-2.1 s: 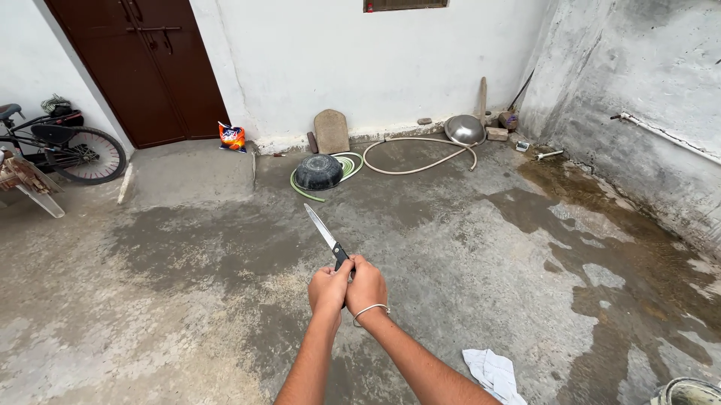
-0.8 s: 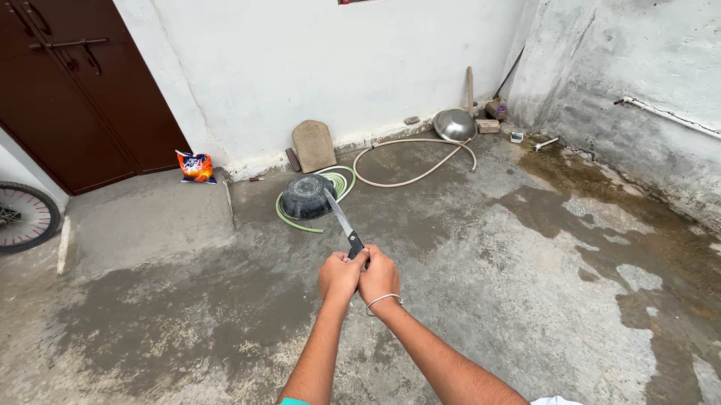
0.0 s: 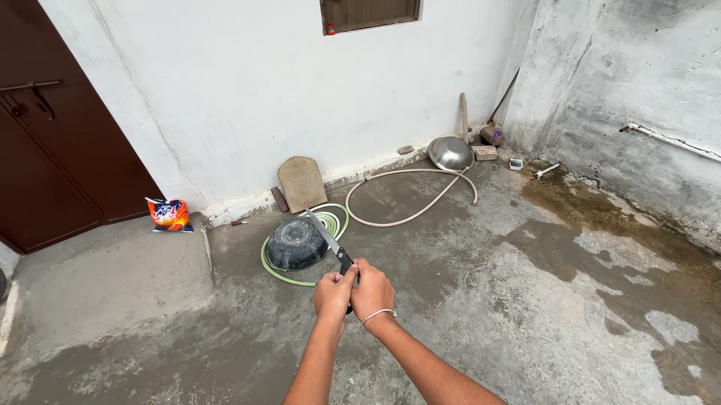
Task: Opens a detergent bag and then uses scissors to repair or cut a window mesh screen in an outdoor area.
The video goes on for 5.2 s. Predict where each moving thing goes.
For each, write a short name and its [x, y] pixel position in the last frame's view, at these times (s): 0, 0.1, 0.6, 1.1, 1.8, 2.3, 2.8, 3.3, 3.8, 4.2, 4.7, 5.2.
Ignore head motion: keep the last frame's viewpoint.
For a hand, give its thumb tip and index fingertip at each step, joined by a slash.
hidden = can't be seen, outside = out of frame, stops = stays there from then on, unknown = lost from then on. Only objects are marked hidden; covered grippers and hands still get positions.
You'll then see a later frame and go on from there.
black-handled scissors: [340, 254] [335, 238] [290, 191] [294, 169] [327, 117] [329, 91] [317, 62] [327, 47] [341, 32] [339, 26] [339, 11] [340, 6]
left hand: [355, 266]/[348, 287] [350, 252]/[341, 272] [309, 208]/[303, 225] [311, 186]/[304, 204] [338, 135]/[333, 148] [338, 109]/[335, 120] [326, 79]/[323, 91] [334, 62]/[332, 74] [347, 46]/[342, 55] [340, 37]/[334, 46] [340, 22]/[335, 25] [332, 23]/[333, 12]
right hand: [350, 275]/[354, 264] [345, 259]/[348, 252] [302, 212]/[306, 207] [304, 188]/[309, 185] [332, 136]/[338, 134] [334, 106]/[339, 107] [321, 77]/[326, 78] [331, 62]/[335, 63] [342, 49]/[346, 50] [339, 44]/[341, 49] [337, 23]/[338, 30] [339, 14]/[338, 18]

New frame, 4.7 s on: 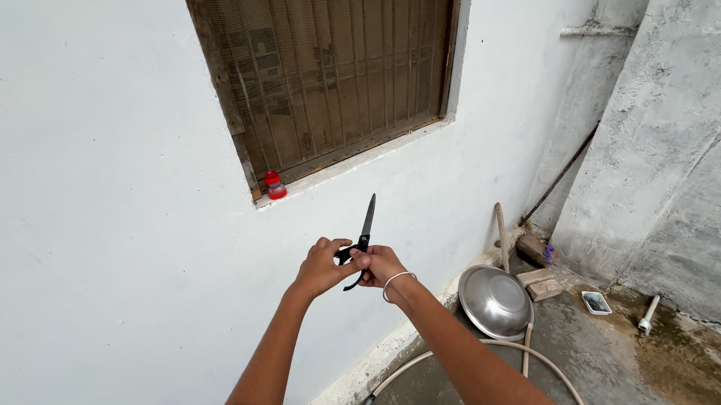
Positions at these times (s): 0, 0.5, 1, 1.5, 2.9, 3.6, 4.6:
black-handled scissors: [364, 240] [349, 174] [325, 167] [326, 162] [326, 163] [341, 151] [341, 151]
left hand: [369, 265]/[348, 248] [331, 225]/[327, 197] [320, 208]/[315, 186] [313, 197]/[320, 188] [328, 209]/[320, 191] [339, 208]/[336, 191] [391, 213]/[385, 195]
right hand: [354, 250]/[356, 260] [340, 199]/[339, 205] [330, 188]/[334, 193] [334, 182]/[332, 189] [330, 195]/[335, 182] [347, 208]/[345, 187] [406, 211]/[414, 191]

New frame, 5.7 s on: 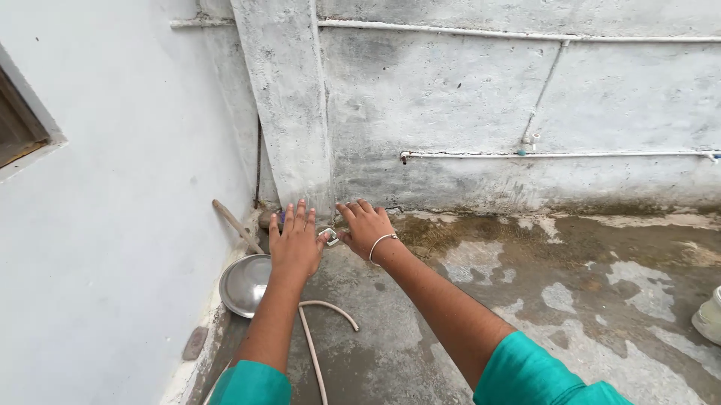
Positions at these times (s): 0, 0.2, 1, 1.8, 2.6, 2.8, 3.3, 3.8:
left hand: [328, 234]/[311, 209] [363, 230]/[353, 205] [590, 294]/[598, 262] outside outside outside outside outside
right hand: [339, 234]/[340, 202] [374, 232]/[376, 200] [594, 300]/[621, 276] outside outside outside outside outside

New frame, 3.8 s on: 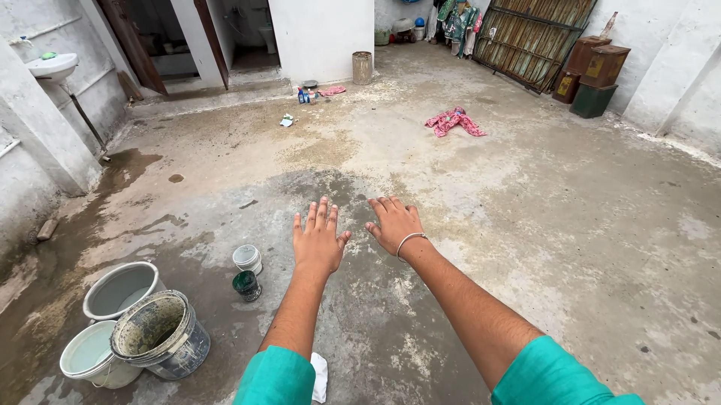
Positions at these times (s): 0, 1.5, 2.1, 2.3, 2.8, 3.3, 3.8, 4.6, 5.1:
left hand: [348, 231]/[334, 206] [306, 135]/[299, 120] [315, 107]/[307, 95] [315, 101]/[306, 90] [303, 82]/[297, 73] [295, 74]/[290, 65] [305, 61]/[300, 52] [300, 49]/[296, 41] [298, 42]/[295, 36]
right hand: [368, 225]/[371, 199] [319, 131]/[323, 116] [324, 107]/[326, 95] [322, 99]/[323, 87] [310, 87]/[312, 76] [303, 73]/[306, 63] [308, 62]/[310, 53] [307, 47]/[309, 39] [304, 41]/[306, 33]

